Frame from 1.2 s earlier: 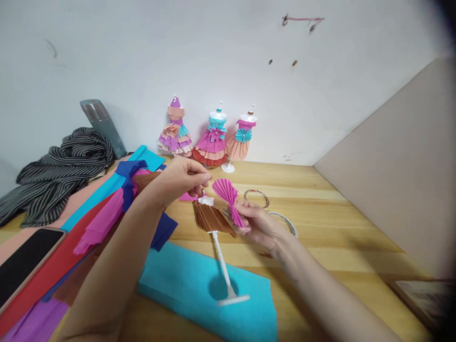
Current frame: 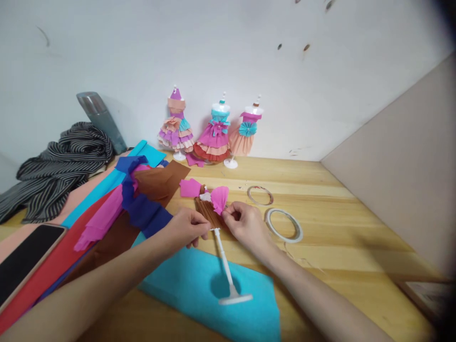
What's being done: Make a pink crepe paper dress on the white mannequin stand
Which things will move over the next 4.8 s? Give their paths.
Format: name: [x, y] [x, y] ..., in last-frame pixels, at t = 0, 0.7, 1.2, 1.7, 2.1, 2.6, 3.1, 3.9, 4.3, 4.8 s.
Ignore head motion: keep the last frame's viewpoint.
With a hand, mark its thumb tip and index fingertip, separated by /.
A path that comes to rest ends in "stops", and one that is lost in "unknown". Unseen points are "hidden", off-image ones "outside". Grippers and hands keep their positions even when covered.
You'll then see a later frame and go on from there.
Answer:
pleated pink crepe paper fan: [220, 200] [226, 216] [227, 216] [221, 211] [221, 211] [218, 213] stops
left hand: [211, 226]/[208, 237] [232, 224]/[233, 222] [229, 224]/[233, 234] [223, 221]/[228, 234] [221, 222]/[222, 231] [216, 222]/[219, 230] [211, 220]/[216, 216] [205, 215]/[208, 207] [205, 215]/[211, 206] [200, 213]/[204, 204]
right hand: [225, 213]/[227, 219] [227, 219]/[231, 229] [229, 224]/[236, 235] [224, 224]/[223, 225] [224, 221]/[229, 232] [230, 222]/[233, 227] [232, 221]/[235, 224] [232, 222]/[236, 227] stops

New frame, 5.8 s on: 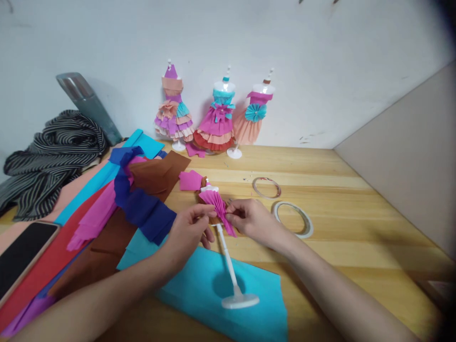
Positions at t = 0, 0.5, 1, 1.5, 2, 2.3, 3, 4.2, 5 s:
pleated pink crepe paper fan: [219, 211] [218, 210] [222, 206] [220, 210] [226, 205] [239, 197] [202, 210] [210, 211] [219, 211]
left hand: [215, 217]/[218, 213] [214, 219]/[219, 213] [223, 208]/[221, 203] [213, 217]/[219, 216] [211, 218]/[218, 216] [209, 211]/[213, 210] [216, 222]/[209, 237] [175, 224]/[176, 221] [201, 230]/[203, 237]
right hand: [229, 216]/[231, 225] [226, 216]/[227, 224] [226, 212]/[231, 222] [219, 217]/[227, 224] [228, 211]/[235, 219] [238, 203]/[246, 210] [213, 224]/[214, 230] [219, 225]/[221, 233] [223, 223]/[233, 237]

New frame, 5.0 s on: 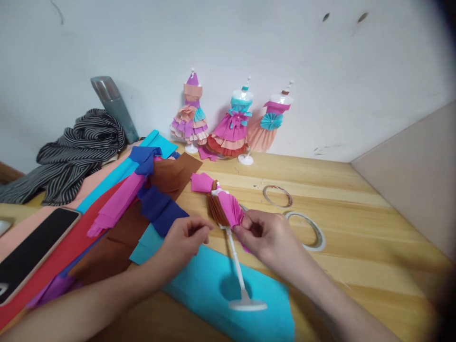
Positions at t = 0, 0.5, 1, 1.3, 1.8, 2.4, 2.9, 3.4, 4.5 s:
pleated pink crepe paper fan: [234, 213] [211, 227] [211, 225] [266, 202] [245, 185] [236, 183] [236, 183] [236, 183] hidden
small pink crepe paper sheet: [202, 182] [202, 182] [202, 182] [202, 182] [202, 182] [202, 182] [204, 183] [269, 165] [260, 180]
left hand: [213, 230]/[214, 237] [220, 238]/[211, 246] [217, 234]/[209, 243] [202, 220]/[195, 227] [213, 224]/[204, 230] [203, 208]/[201, 210] [198, 179]/[203, 179] [256, 166]/[254, 176] [274, 178]/[270, 175]
right hand: [235, 226]/[244, 240] [216, 238]/[218, 250] [213, 235]/[218, 247] [259, 209]/[268, 221] [247, 190]/[251, 197] [252, 184]/[254, 193] [239, 214]/[246, 229] [277, 155]/[257, 145] [269, 164]/[267, 151]

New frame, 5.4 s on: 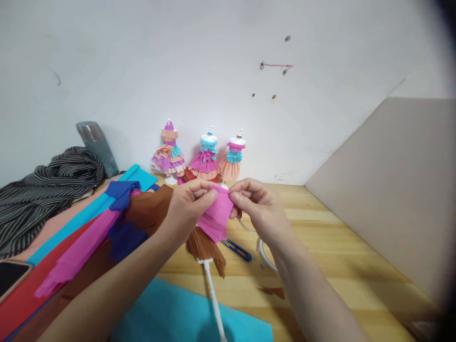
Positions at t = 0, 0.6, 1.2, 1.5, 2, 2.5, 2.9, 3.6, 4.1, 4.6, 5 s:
small pink crepe paper sheet: [217, 212] [216, 214] [218, 215] [218, 215] [221, 214] [221, 215] [222, 214] [222, 222] [228, 226] [241, 203] [201, 193]
left hand: [224, 194]/[222, 191] [220, 193]/[217, 194] [225, 195]/[219, 196] [225, 197]/[218, 195] [234, 207]/[226, 198] [230, 206]/[223, 202] [223, 198]/[225, 191] [231, 203]/[226, 194] [243, 216]/[241, 217] [227, 220]/[226, 223] [174, 186]/[186, 185]
right hand: [227, 192]/[231, 196] [229, 192]/[230, 192] [226, 195]/[228, 196] [224, 200]/[226, 192] [229, 193]/[231, 197] [229, 192]/[232, 198] [233, 193]/[232, 190] [230, 199]/[232, 193] [238, 198]/[242, 202] [286, 179]/[292, 185] [217, 192]/[222, 194]

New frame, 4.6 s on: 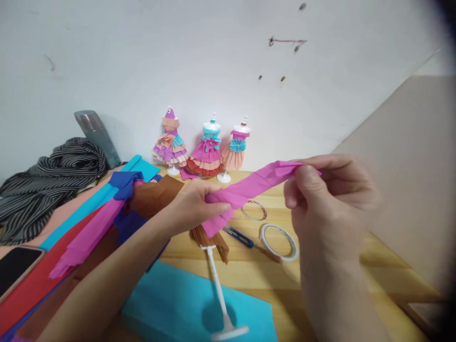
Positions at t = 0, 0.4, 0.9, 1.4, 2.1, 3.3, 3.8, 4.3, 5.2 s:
small pink crepe paper sheet: [246, 190] [204, 182] [195, 200] [197, 198] [211, 189] [217, 184] [220, 175] [216, 174] [221, 180]
left hand: [230, 208]/[229, 210] [176, 176]/[188, 174] [206, 188]/[204, 193] [201, 188]/[201, 191] [206, 187]/[208, 186] [224, 182]/[216, 178] [221, 181]/[220, 173] [218, 178]/[220, 181] [223, 183]/[218, 180]
right hand: [295, 164]/[301, 170] [221, 180]/[226, 182] [208, 189]/[213, 190] [212, 189]/[215, 190] [216, 185]/[221, 187] [227, 185]/[231, 186] [229, 185]/[230, 183] [226, 185]/[226, 178] [230, 187]/[236, 190]

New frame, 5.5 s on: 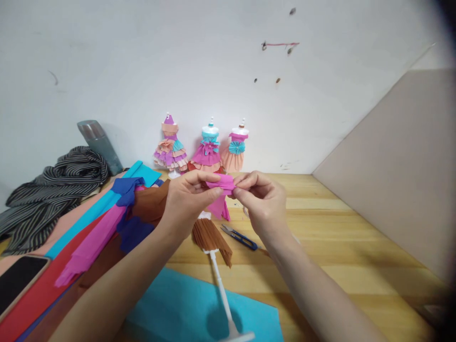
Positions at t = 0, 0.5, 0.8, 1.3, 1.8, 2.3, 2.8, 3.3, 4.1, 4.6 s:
small pink crepe paper sheet: [221, 188] [220, 193] [218, 193] [218, 195] [220, 190] [224, 187] [227, 187] [228, 187] [230, 190] [231, 191]
left hand: [230, 190]/[222, 180] [224, 186]/[220, 181] [219, 178]/[219, 180] [223, 188]/[218, 183] [222, 185]/[221, 180] [225, 189]/[222, 173] [226, 187]/[221, 172] [232, 194]/[220, 174] [240, 200]/[232, 184] [238, 205]/[230, 188]
right hand: [232, 190]/[239, 193] [227, 186]/[231, 186] [226, 188]/[229, 188] [225, 189]/[229, 191] [222, 189]/[232, 193] [227, 191]/[229, 176] [236, 187]/[234, 180] [233, 186]/[233, 179] [231, 191]/[226, 185] [232, 192]/[227, 186]

